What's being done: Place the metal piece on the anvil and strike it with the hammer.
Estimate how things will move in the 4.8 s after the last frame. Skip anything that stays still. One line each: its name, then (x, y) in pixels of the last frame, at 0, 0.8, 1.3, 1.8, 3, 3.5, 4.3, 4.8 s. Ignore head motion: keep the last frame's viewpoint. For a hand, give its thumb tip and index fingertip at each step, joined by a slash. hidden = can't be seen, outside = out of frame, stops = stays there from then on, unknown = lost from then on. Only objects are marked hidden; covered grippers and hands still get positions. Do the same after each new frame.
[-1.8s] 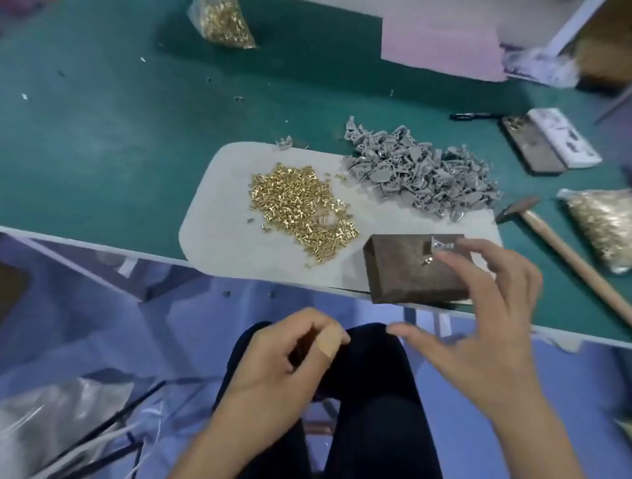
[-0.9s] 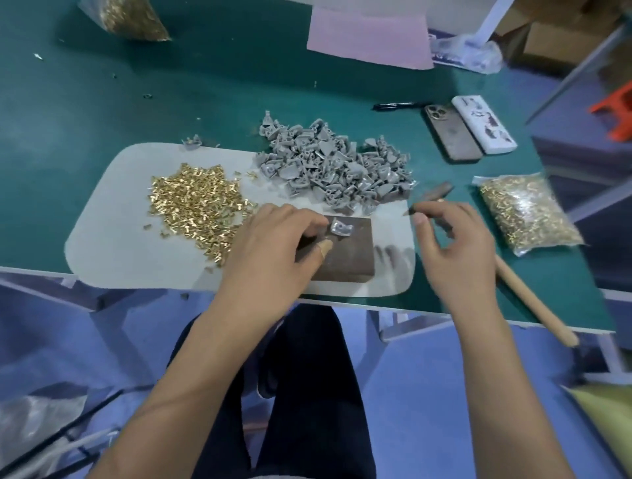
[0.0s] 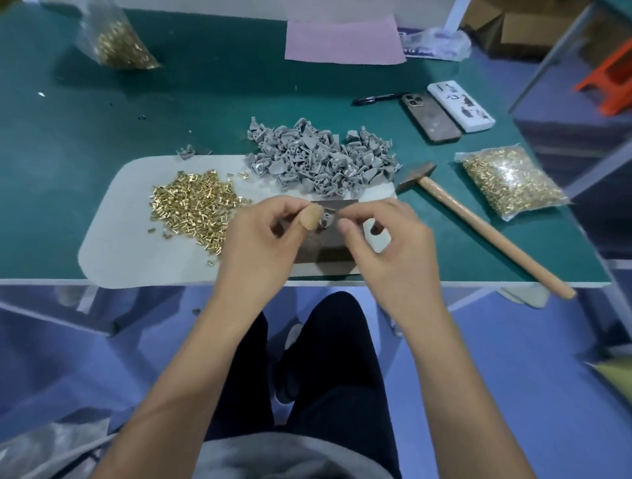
wooden-handled hammer: (489, 234) (489, 234) (489, 234) (489, 234) (458, 207) (433, 250) (431, 246) (428, 248)
left hand: (319, 204)/(322, 211) (321, 213)/(318, 210) (314, 218)/(311, 216) (312, 219)/(313, 213) (318, 217)/(315, 209) stops
right hand: (341, 224)/(339, 218) (360, 218)/(353, 211) (329, 222)/(324, 216) (329, 218)/(319, 221) (441, 185)/(424, 189) (385, 213)/(372, 230) (395, 211)/(383, 219) (399, 211)/(383, 222)

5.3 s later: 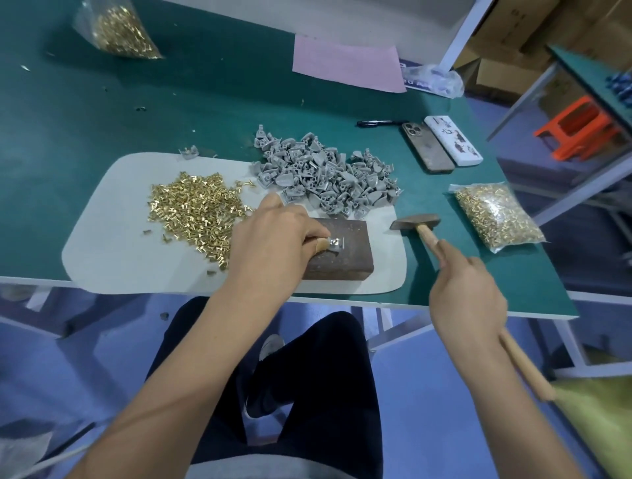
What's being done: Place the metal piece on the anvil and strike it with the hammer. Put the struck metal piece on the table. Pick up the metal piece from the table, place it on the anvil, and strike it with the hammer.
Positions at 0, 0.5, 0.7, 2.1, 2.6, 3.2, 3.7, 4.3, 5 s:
wooden-handled hammer: (479, 306) (460, 304) stops
small gray metal piece: (336, 244) (287, 225) (211, 220) (63, 203) stops
left hand: (331, 234)/(329, 228) (267, 233)/(268, 227) (183, 229)/(192, 221) (49, 187)/(34, 176) (128, 246)/(136, 231) (216, 259)/(210, 258) (271, 240)/(267, 205) (240, 205)/(241, 181) (257, 188)/(254, 188)
right hand: (451, 271)/(444, 247) (289, 231)/(290, 217) (207, 226)/(197, 209) (188, 206)/(180, 203) (152, 237)/(159, 233) (271, 222)/(271, 224) (281, 213)/(280, 214) stops

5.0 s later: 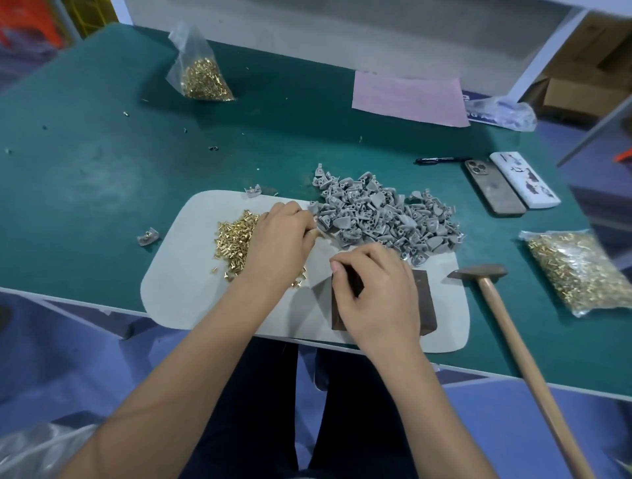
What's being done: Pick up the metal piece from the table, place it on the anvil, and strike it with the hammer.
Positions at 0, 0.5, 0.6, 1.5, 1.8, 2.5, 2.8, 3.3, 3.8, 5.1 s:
small gray metal piece: hidden hidden hidden hidden (310, 205) (379, 292) (378, 300) (382, 291) (378, 291) (385, 294)
left hand: (314, 229)/(311, 228) (295, 227)/(305, 223) (290, 230)/(304, 231) (333, 210)/(331, 225) (314, 204)/(311, 196) (357, 298)/(374, 284) (396, 310)/(378, 297) (375, 293)/(374, 274) (371, 290)/(375, 281) (378, 288)/(375, 282)
right hand: (340, 264)/(337, 266) (338, 266)/(334, 267) (335, 264)/(331, 265) (356, 230)/(353, 225) (353, 231)/(349, 231) (428, 283)/(426, 284) (421, 291)/(420, 290) (407, 292)/(404, 291) (388, 286)/(383, 289) (500, 312)/(502, 318)

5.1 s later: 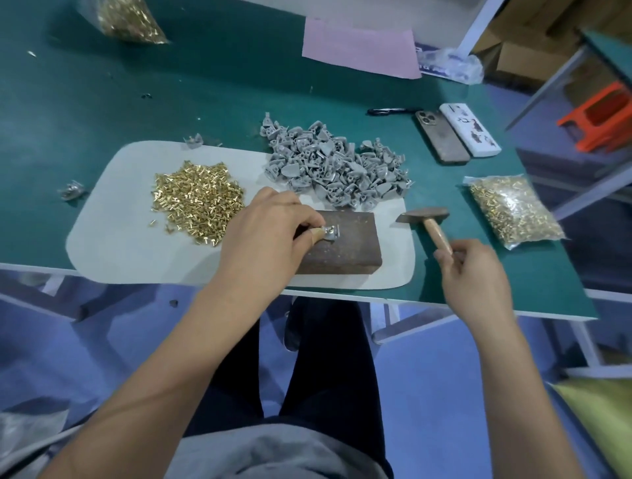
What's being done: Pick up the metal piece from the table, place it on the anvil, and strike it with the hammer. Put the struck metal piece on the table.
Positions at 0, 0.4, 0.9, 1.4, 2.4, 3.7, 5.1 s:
wooden-handled hammer: (476, 296) (461, 286) (457, 278) (458, 286) (493, 311) hidden (456, 297)
small gray metal piece: (331, 233) (330, 232) (331, 234) (330, 235) (331, 234) (62, 189) (84, 193)
left hand: (324, 228)/(321, 222) (326, 227)/(323, 220) (326, 230)/(324, 218) (328, 229)/(324, 219) (327, 226)/(323, 219) (61, 208)/(48, 194) (106, 216)/(104, 200)
right hand: (442, 249)/(445, 255) (411, 241)/(401, 242) (380, 227)/(375, 201) (386, 237)/(383, 207) (451, 251)/(448, 222) (71, 197)/(72, 198) (137, 158)/(127, 153)

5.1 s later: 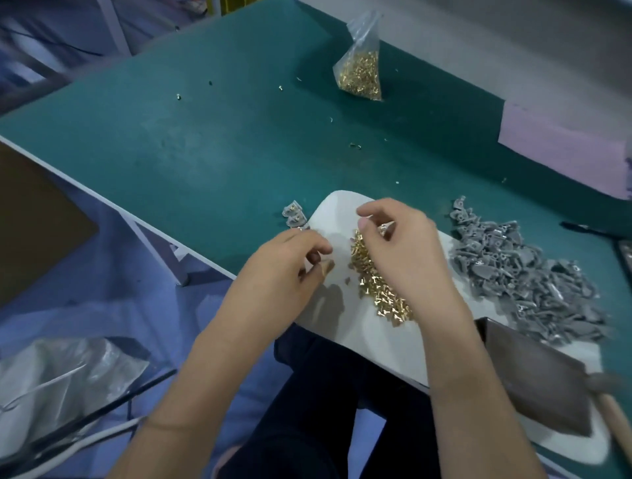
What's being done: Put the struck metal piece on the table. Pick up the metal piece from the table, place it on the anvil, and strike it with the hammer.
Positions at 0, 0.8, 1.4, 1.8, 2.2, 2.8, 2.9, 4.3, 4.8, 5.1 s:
small gray metal piece: hidden hidden hidden hidden hidden hidden hidden (545, 366) (534, 377) (526, 368)
left hand: (323, 265)/(330, 252) (351, 282)/(350, 289) (359, 281)/(365, 274) (362, 282)/(364, 280) (376, 278)/(376, 274) (558, 341)/(571, 366) (570, 347)/(587, 362) (546, 386)/(560, 353) (522, 368)/(528, 358) (519, 365)/(523, 357)
right hand: (364, 221)/(357, 213) (406, 298)/(394, 301) (388, 293)/(378, 294) (395, 300)/(384, 297) (424, 303)/(415, 296) (569, 361)/(579, 349) (584, 360)/(586, 353) (581, 394)/(580, 385) (547, 371)/(542, 362) (537, 361)/(525, 357)

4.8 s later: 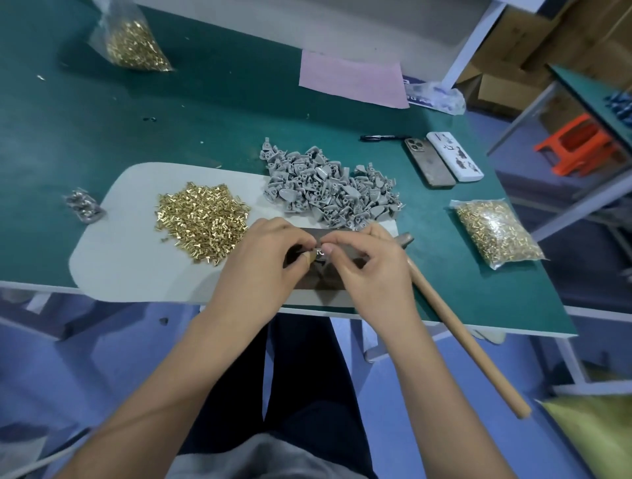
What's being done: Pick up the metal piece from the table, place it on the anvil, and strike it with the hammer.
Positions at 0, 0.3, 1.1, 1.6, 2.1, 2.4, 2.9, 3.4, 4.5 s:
wooden-handled hammer: (458, 329) (458, 329) (458, 329) (458, 329) (458, 329) (467, 323) (450, 299) (433, 306) (429, 309)
small gray metal piece: (320, 255) (317, 252) (319, 252) (319, 253) (325, 252) (324, 252) (325, 253) (322, 255) (254, 240)
left hand: (311, 253)/(314, 244) (312, 252)/(314, 245) (315, 251)/(317, 244) (316, 251)/(317, 246) (318, 248)/(318, 245) (318, 248)/(316, 245) (318, 248)/(316, 245) (314, 250)/(315, 246) (245, 247)/(244, 241)
right hand: (325, 246)/(319, 241) (322, 243)/(314, 243) (325, 246)/(319, 252) (326, 249)/(319, 253) (410, 258)/(420, 248) (422, 255)/(426, 269) (391, 232)/(381, 236) (366, 244)/(360, 239) (265, 240)/(262, 228)

